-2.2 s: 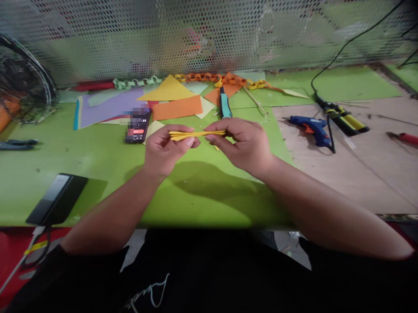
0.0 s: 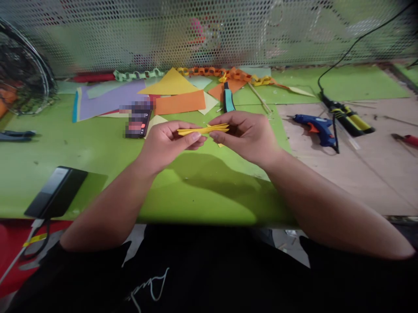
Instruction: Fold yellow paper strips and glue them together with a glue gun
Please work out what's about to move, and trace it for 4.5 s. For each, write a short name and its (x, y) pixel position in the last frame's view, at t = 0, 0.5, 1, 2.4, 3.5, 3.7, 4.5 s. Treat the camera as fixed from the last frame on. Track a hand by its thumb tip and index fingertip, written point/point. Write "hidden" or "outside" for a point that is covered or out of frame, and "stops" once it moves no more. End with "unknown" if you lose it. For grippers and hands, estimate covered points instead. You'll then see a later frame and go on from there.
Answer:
folded yellow paper strips: (203, 130) (203, 128) (204, 130) (205, 143) (207, 139) stops
left hand: (202, 133)/(199, 129) (201, 132)/(198, 129) (201, 132)/(200, 131) (206, 148)/(202, 149) (209, 148)/(201, 157) (211, 149)/(203, 157) (211, 142)/(212, 152)
right hand: (207, 136)/(209, 128) (209, 136)/(208, 117) (215, 132)/(208, 129) (209, 140)/(209, 137) (204, 148)/(207, 137) (205, 146)/(206, 137) (213, 131)/(213, 132)

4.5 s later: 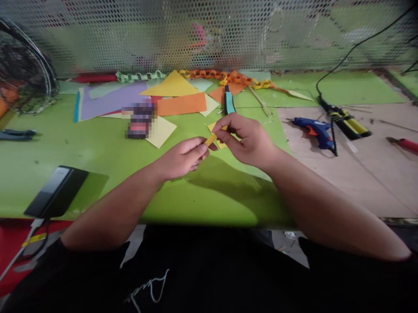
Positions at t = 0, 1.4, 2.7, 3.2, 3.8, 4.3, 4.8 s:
folded yellow paper strips: (210, 140) (208, 130) (203, 140) (197, 138) (199, 135) (204, 134) (203, 131)
blue glue gun: (316, 128) (316, 128) (315, 127) (323, 110) (265, 114) (246, 124) (242, 123)
left hand: (213, 143)/(213, 153) (202, 143)/(206, 146) (198, 147)/(208, 146) (193, 143)/(203, 142) (194, 142)/(205, 141) (196, 143)/(209, 141) (196, 141)/(206, 136)
right hand: (215, 132)/(215, 134) (209, 138)/(207, 139) (313, 134)/(341, 134) (309, 128)/(323, 131) (268, 141)/(260, 138) (245, 140)/(244, 143) (240, 137)/(243, 142)

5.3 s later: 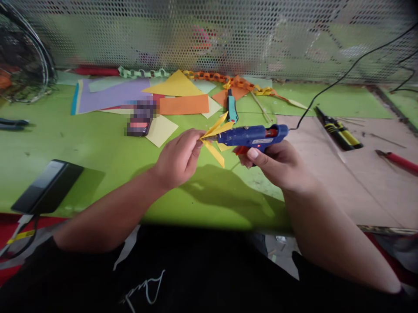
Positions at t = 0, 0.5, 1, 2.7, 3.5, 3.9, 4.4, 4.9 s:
folded yellow paper strips: (209, 135) (209, 137) (209, 136) (207, 128) (219, 135) (222, 134) (222, 130) (225, 132)
blue glue gun: (253, 136) (256, 137) (258, 136) (308, 136) stops
left hand: (200, 146)/(211, 139) (200, 147)/(211, 142) (199, 146)/(212, 140) (211, 136)/(207, 148) (213, 146)/(218, 147) (219, 152)/(216, 146) (219, 144)/(212, 145) (220, 152)/(213, 145)
right hand: (246, 152)/(242, 161) (248, 153)/(245, 160) (248, 154)/(252, 165) (295, 120)/(314, 139) (208, 144)/(211, 134) (217, 135)/(223, 135) (215, 138)/(217, 132) (218, 138)/(222, 138)

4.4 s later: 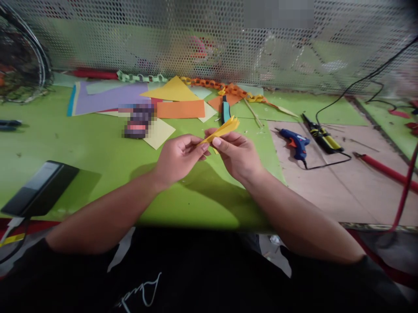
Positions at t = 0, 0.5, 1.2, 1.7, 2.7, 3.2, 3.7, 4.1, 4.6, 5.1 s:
folded yellow paper strips: (218, 133) (220, 136) (209, 138) (202, 139) (208, 147) (211, 145) (210, 144) stops
left hand: (215, 146)/(208, 147) (216, 154)/(209, 147) (210, 145)/(206, 140) (206, 138)/(200, 137) (212, 145)/(211, 148) (214, 152)/(210, 147) (212, 147)/(212, 144) (211, 146)/(213, 145) (211, 146)/(205, 140) (211, 148)/(202, 142)
right hand: (212, 140)/(214, 135) (214, 141)/(217, 141) (208, 145)/(210, 151) (215, 137)/(212, 138) (208, 147)/(207, 141) (211, 144)/(212, 141) (215, 144)/(210, 142) (212, 143)/(211, 142) (211, 143)/(211, 138) (211, 146)/(214, 144)

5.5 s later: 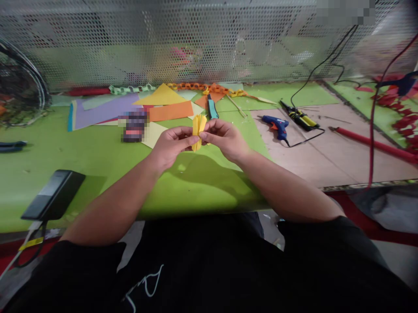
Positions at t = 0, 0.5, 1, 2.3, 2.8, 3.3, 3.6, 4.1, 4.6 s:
right hand: (199, 137)/(204, 132) (203, 131)/(206, 127) (203, 131)/(206, 126) (201, 132)/(200, 130) (198, 134)/(200, 134) (203, 133)/(200, 114) (203, 134)/(199, 114) (203, 130)/(203, 120) (209, 122)/(208, 115)

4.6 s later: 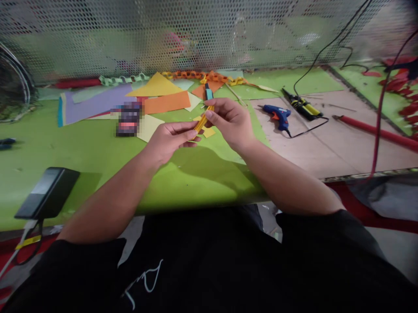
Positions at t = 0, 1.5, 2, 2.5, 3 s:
folded yellow paper strips: (201, 123) (201, 124) (201, 123) (200, 122) (208, 117)
left hand: (199, 132)/(199, 123) (203, 133)/(200, 127) (200, 130)/(199, 124) (200, 130)/(197, 122) (159, 128)/(160, 107)
right hand: (206, 113)/(205, 105) (204, 124)/(205, 109) (202, 118)/(206, 111) (199, 120)/(203, 112) (206, 113)/(210, 107)

